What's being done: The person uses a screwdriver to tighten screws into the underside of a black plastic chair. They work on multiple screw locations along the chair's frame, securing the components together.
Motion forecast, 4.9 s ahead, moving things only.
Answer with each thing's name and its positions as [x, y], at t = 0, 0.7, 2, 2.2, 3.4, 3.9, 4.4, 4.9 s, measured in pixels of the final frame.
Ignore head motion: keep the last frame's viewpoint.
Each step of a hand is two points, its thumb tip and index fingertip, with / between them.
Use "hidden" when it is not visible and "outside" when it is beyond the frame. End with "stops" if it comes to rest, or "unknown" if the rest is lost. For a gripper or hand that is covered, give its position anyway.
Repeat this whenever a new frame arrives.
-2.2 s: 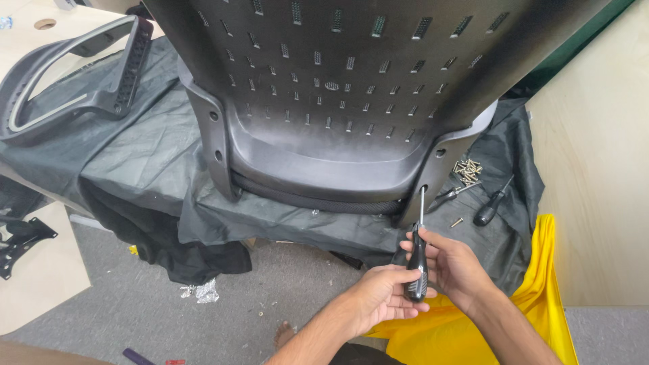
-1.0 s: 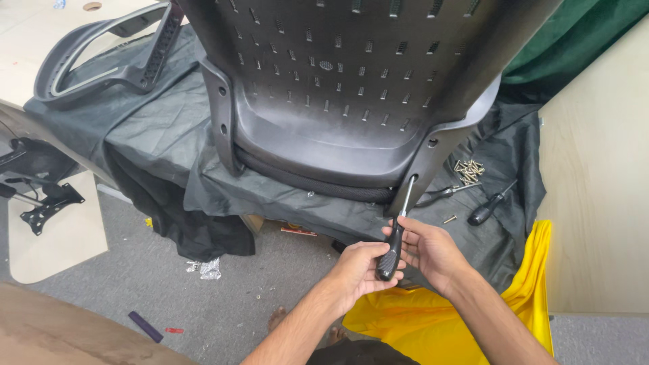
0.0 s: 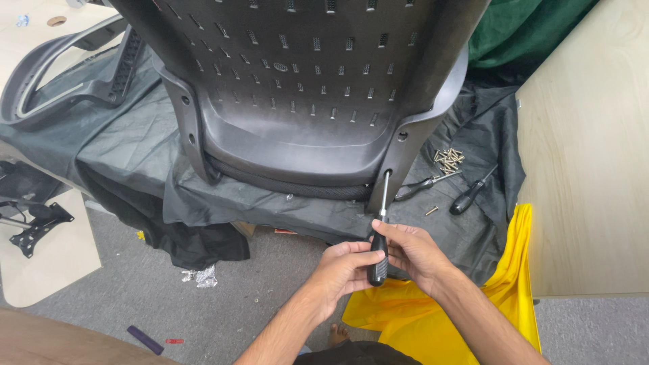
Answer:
black-handled screwdriver: [379, 237] [371, 232] [370, 224] [370, 225] [376, 224] [374, 226] stops
left hand: [379, 252]/[378, 252] [359, 242]/[374, 253] [356, 230]/[366, 243] [368, 242]/[369, 245] [379, 243]/[374, 245] [377, 245]/[370, 249] [379, 257]/[371, 253] [377, 255]/[373, 260]
right hand: [376, 221]/[377, 236] [378, 218]/[365, 229] [376, 210]/[366, 224] [373, 210]/[371, 226] [378, 205]/[370, 221] [377, 210]/[372, 226] [378, 217]/[374, 231] [373, 218]/[373, 233]

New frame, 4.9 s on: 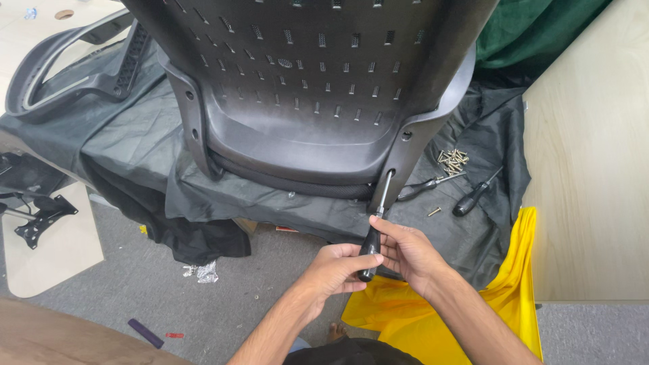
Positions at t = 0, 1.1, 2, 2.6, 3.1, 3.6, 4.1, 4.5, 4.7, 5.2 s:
left hand: [378, 256]/[374, 261] [376, 247]/[369, 256] [357, 239]/[365, 252] [370, 249]/[362, 253] [362, 243]/[365, 253] [359, 244]/[364, 246] [359, 235]/[368, 245] [368, 245]/[367, 246] [378, 252]/[369, 254] [387, 261]/[375, 256]
right hand: [375, 218]/[374, 233] [376, 217]/[369, 226] [382, 216]/[369, 225] [375, 215]/[367, 227] [377, 220]/[365, 229] [379, 221]/[365, 230] [383, 218]/[372, 229] [381, 218]/[371, 231] [384, 219]/[373, 229] [388, 220]/[375, 227]

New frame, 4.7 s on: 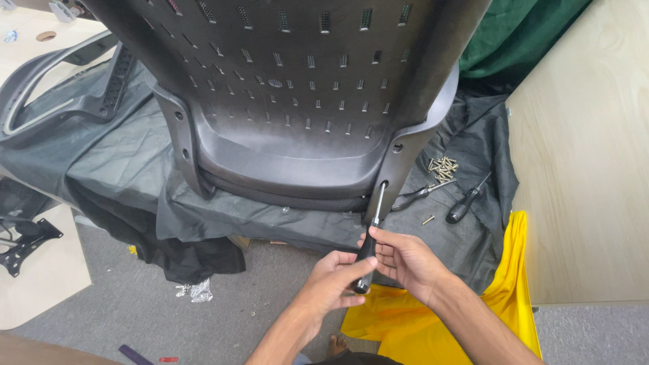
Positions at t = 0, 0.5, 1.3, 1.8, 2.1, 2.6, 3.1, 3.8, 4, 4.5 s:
left hand: [370, 263]/[362, 265] [380, 271]/[368, 267] [373, 266]/[372, 269] [367, 269]/[367, 263] [380, 275]/[369, 267] [380, 279]/[366, 269] [377, 275]/[370, 268] [358, 262]/[362, 261] [380, 274]/[373, 266] [377, 272]/[369, 266]

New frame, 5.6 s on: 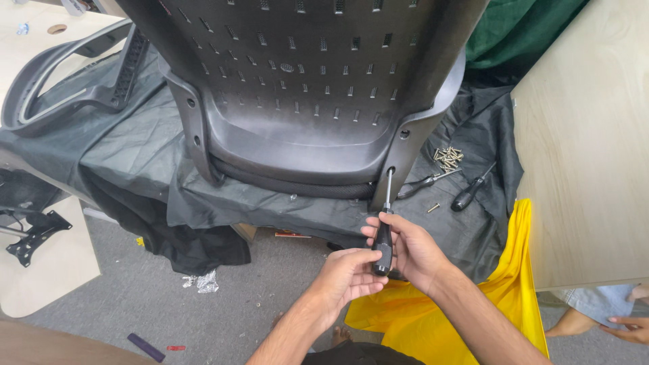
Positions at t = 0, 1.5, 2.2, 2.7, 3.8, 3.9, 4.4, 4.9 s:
left hand: [377, 250]/[382, 260] [391, 257]/[382, 255] [392, 257]/[382, 257] [393, 256]/[381, 252] [382, 250]/[381, 250] [378, 246]/[383, 251] [375, 245]/[381, 249] [383, 257]/[371, 249]

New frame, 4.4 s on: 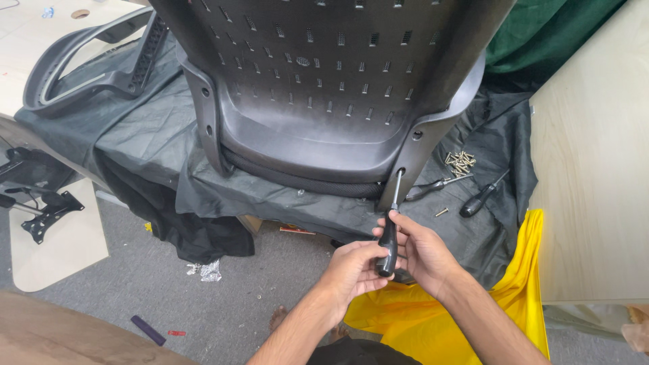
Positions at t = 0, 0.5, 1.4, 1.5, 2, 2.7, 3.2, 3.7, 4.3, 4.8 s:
left hand: [384, 246]/[388, 250] [391, 259]/[378, 249] [385, 246]/[389, 250] [386, 246]/[390, 253] [388, 248]/[392, 255] [396, 254]/[386, 249] [385, 247]/[388, 248] [387, 249]/[394, 248] stops

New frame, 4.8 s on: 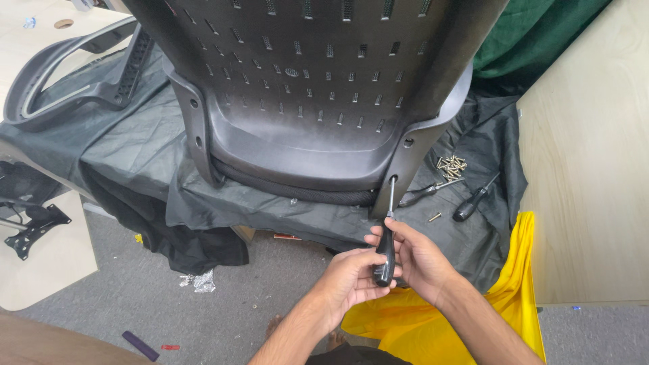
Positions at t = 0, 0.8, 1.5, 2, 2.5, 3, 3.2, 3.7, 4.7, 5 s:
left hand: [382, 254]/[391, 257] [392, 274]/[375, 262] [369, 255]/[382, 263] [376, 254]/[387, 263] [370, 253]/[386, 261] [378, 255]/[381, 257] [372, 251]/[382, 261] [372, 250]/[387, 263] [389, 267]/[378, 264] [372, 253]/[380, 257]

